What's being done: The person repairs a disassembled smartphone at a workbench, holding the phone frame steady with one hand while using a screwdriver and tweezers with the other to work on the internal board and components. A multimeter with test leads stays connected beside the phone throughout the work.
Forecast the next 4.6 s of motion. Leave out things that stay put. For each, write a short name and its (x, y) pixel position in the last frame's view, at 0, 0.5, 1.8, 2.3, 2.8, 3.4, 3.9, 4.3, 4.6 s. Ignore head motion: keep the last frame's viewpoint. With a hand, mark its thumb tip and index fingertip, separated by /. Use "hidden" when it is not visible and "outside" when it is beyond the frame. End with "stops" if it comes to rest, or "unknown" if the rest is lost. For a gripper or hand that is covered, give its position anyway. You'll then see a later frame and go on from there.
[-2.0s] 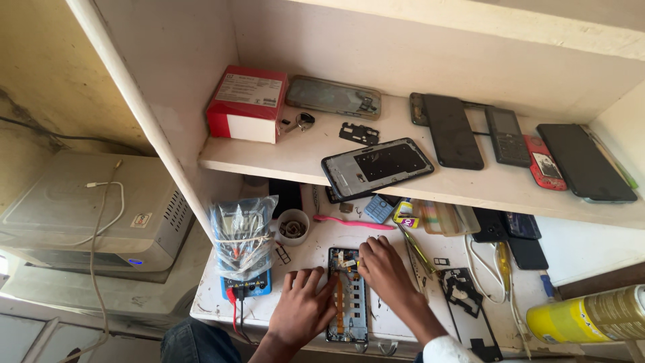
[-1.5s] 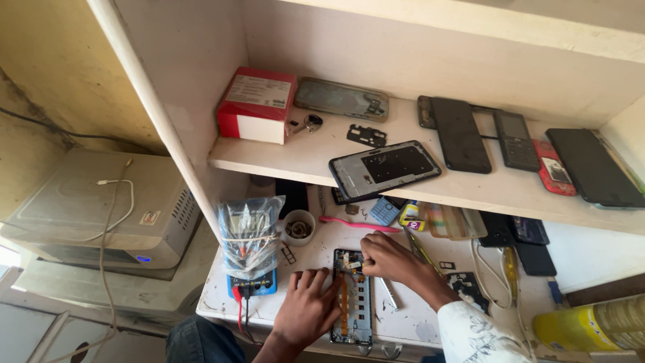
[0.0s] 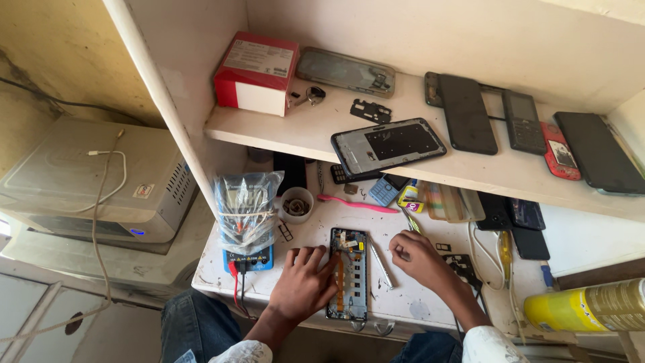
right hand: (392, 255)/(396, 251) (389, 235)/(389, 231) (336, 246)/(338, 238) (378, 236)/(384, 234) (396, 249)/(396, 248) (402, 240)/(401, 236) (353, 259)/(356, 236) (353, 252)/(353, 236) (355, 252)/(354, 239)

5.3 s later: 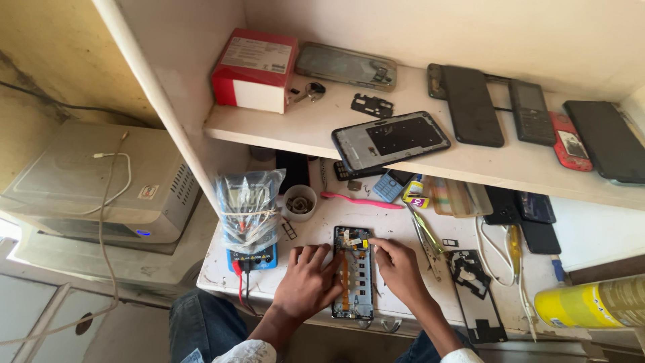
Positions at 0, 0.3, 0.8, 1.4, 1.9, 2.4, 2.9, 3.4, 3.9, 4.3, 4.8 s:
right hand: (376, 249)/(370, 238) (378, 247)/(368, 239) (384, 242)/(368, 240) (378, 240)/(368, 239) (383, 242)/(368, 239) (385, 242)/(368, 239) (375, 240)/(365, 238) (383, 240)/(367, 238) (381, 240)/(367, 240) (411, 265)/(414, 265) (436, 254)/(442, 251)

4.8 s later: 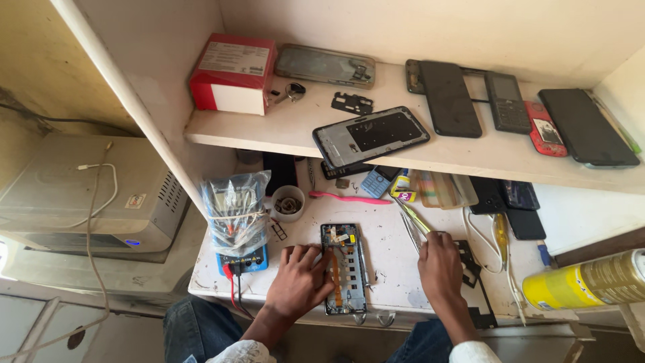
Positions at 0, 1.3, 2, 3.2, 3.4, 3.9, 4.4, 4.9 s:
flat metal pry tool: (412, 236) (438, 289) (397, 222) (391, 229) (394, 228) (385, 221) stops
right hand: (424, 244)/(429, 241) (415, 303)/(413, 296) (374, 235)/(375, 228) (380, 231)/(371, 234) (380, 230)/(372, 233) (376, 224)/(377, 228) stops

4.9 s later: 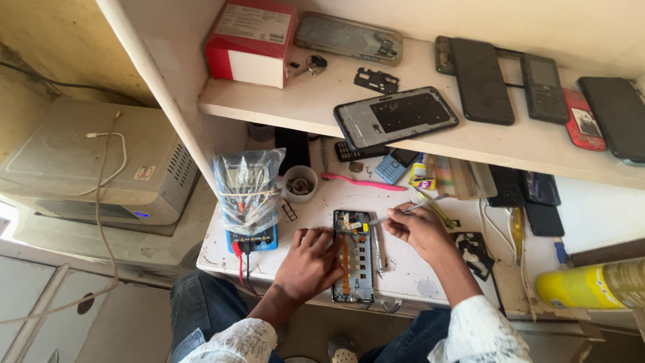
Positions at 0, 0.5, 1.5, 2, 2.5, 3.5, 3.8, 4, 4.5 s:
flat metal pry tool: (406, 211) (412, 207) (408, 211) (408, 216) (410, 213) (393, 264) (392, 265) (385, 265) (386, 268)
right hand: (391, 212)/(391, 215) (396, 211)/(399, 213) (389, 212)/(391, 214) (395, 216)/(393, 218) (394, 214)/(393, 217) (368, 246)/(367, 253) (368, 247)/(368, 254) stops

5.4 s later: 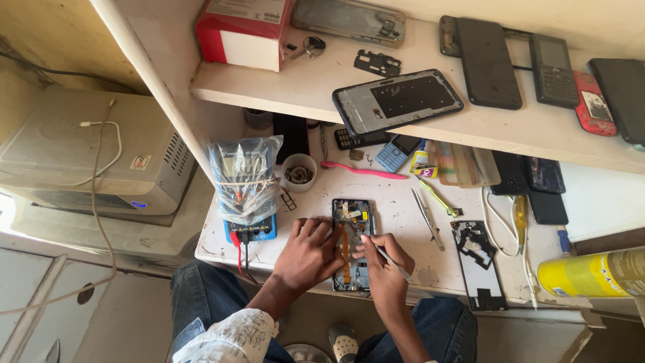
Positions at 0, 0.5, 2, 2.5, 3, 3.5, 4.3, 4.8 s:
flat metal pry tool: (386, 256) (381, 264) (354, 270) (351, 271) (340, 263) (343, 263) (355, 266) (353, 258)
right hand: (364, 238)/(366, 245) (358, 241)/(361, 243) (347, 260)/(352, 237) (346, 266)/(352, 235) (322, 290)/(348, 252) (329, 286)/(350, 256) (328, 289)/(349, 260) (338, 277)/(351, 251)

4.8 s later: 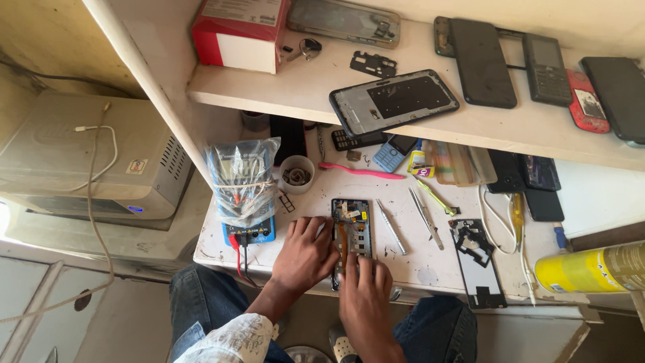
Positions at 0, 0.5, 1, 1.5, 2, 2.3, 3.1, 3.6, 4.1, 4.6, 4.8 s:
flat metal pry tool: (353, 258) (352, 256) (350, 250) (351, 249) (349, 250) (353, 250) (375, 261) (376, 257) (375, 257) (390, 220) (381, 208)
right hand: (338, 278)/(351, 251) (340, 277)/(353, 250) (339, 275)/(351, 245) (346, 278)/(352, 246) (343, 280)/(351, 247) (347, 282)/(353, 249) (371, 298)/(375, 266) (374, 294)/(376, 262) (373, 295)/(375, 261) (385, 260)/(377, 230) (371, 247)/(360, 222)

